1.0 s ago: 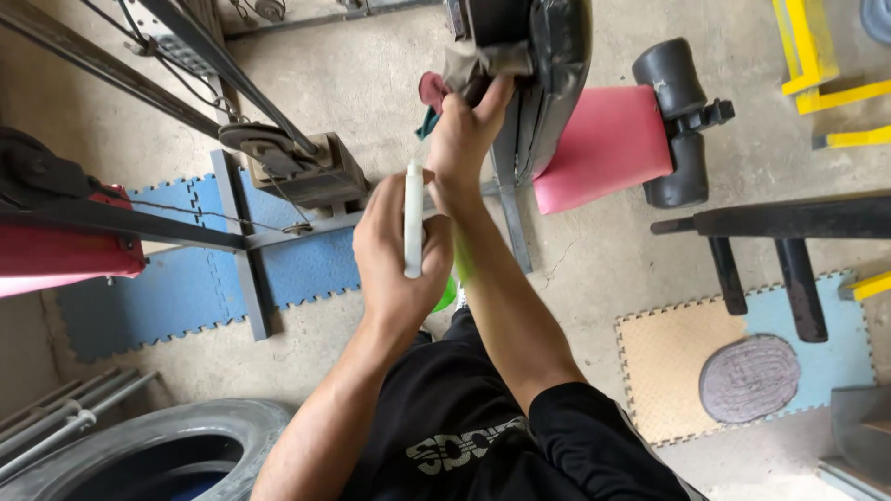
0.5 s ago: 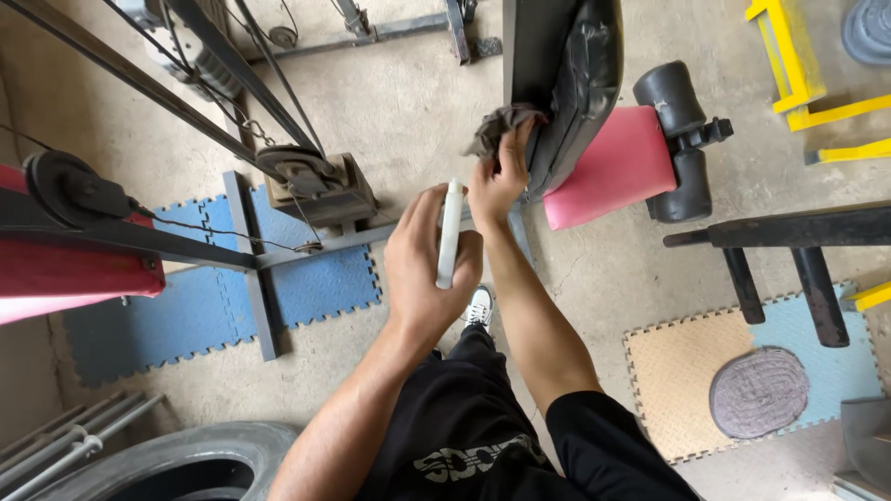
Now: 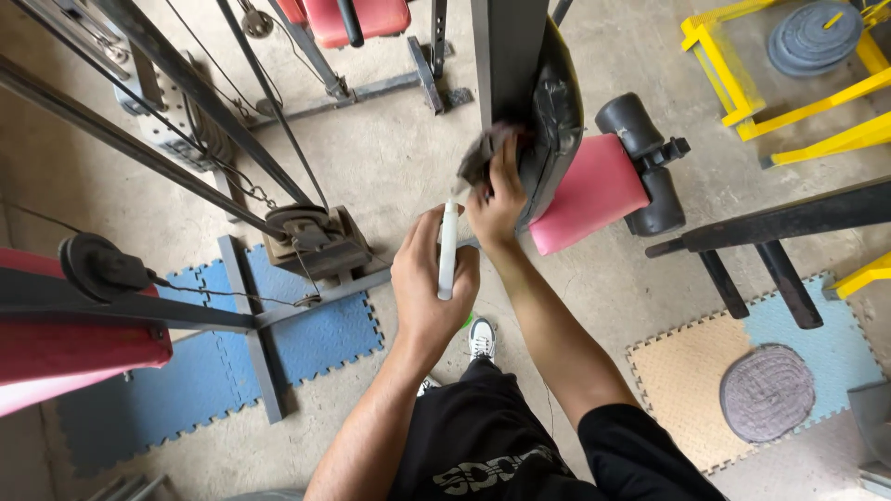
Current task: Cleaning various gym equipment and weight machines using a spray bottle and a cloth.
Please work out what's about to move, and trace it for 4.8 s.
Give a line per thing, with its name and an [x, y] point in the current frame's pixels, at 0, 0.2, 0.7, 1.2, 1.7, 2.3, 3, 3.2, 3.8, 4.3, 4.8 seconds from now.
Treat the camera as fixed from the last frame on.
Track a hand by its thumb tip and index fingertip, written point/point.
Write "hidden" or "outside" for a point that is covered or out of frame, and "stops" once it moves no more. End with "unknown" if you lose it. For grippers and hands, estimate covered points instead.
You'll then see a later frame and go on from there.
green spray bottle with white trigger head: [448, 264] [442, 255] [438, 230] [446, 214] [459, 219] [455, 243] [475, 228] [464, 230] [467, 234] [477, 223] [469, 219]
gray and maroon cleaning cloth: [487, 150] [479, 121] [480, 101] [480, 136] [474, 159] [477, 185] [479, 203] [476, 205] [480, 217] [487, 206] [497, 175]
left hand: [460, 252]/[449, 205] [456, 243]/[448, 195] [454, 219]/[455, 164] [462, 199]/[456, 140] [472, 210]/[459, 157] [475, 240]/[487, 217] [488, 222]/[491, 204] [476, 225]/[479, 210] [476, 230]/[483, 208] [484, 223]/[486, 192] [472, 215]/[467, 181]
right hand: [492, 179]/[501, 133] [493, 160]/[501, 101] [486, 136]/[498, 85] [482, 160]/[491, 120] [480, 179]/[485, 148] [480, 189]/[479, 195] [494, 202]/[487, 202] [494, 206]/[486, 203] [491, 215]/[486, 209] [497, 199]/[492, 197] [506, 187]/[496, 187]

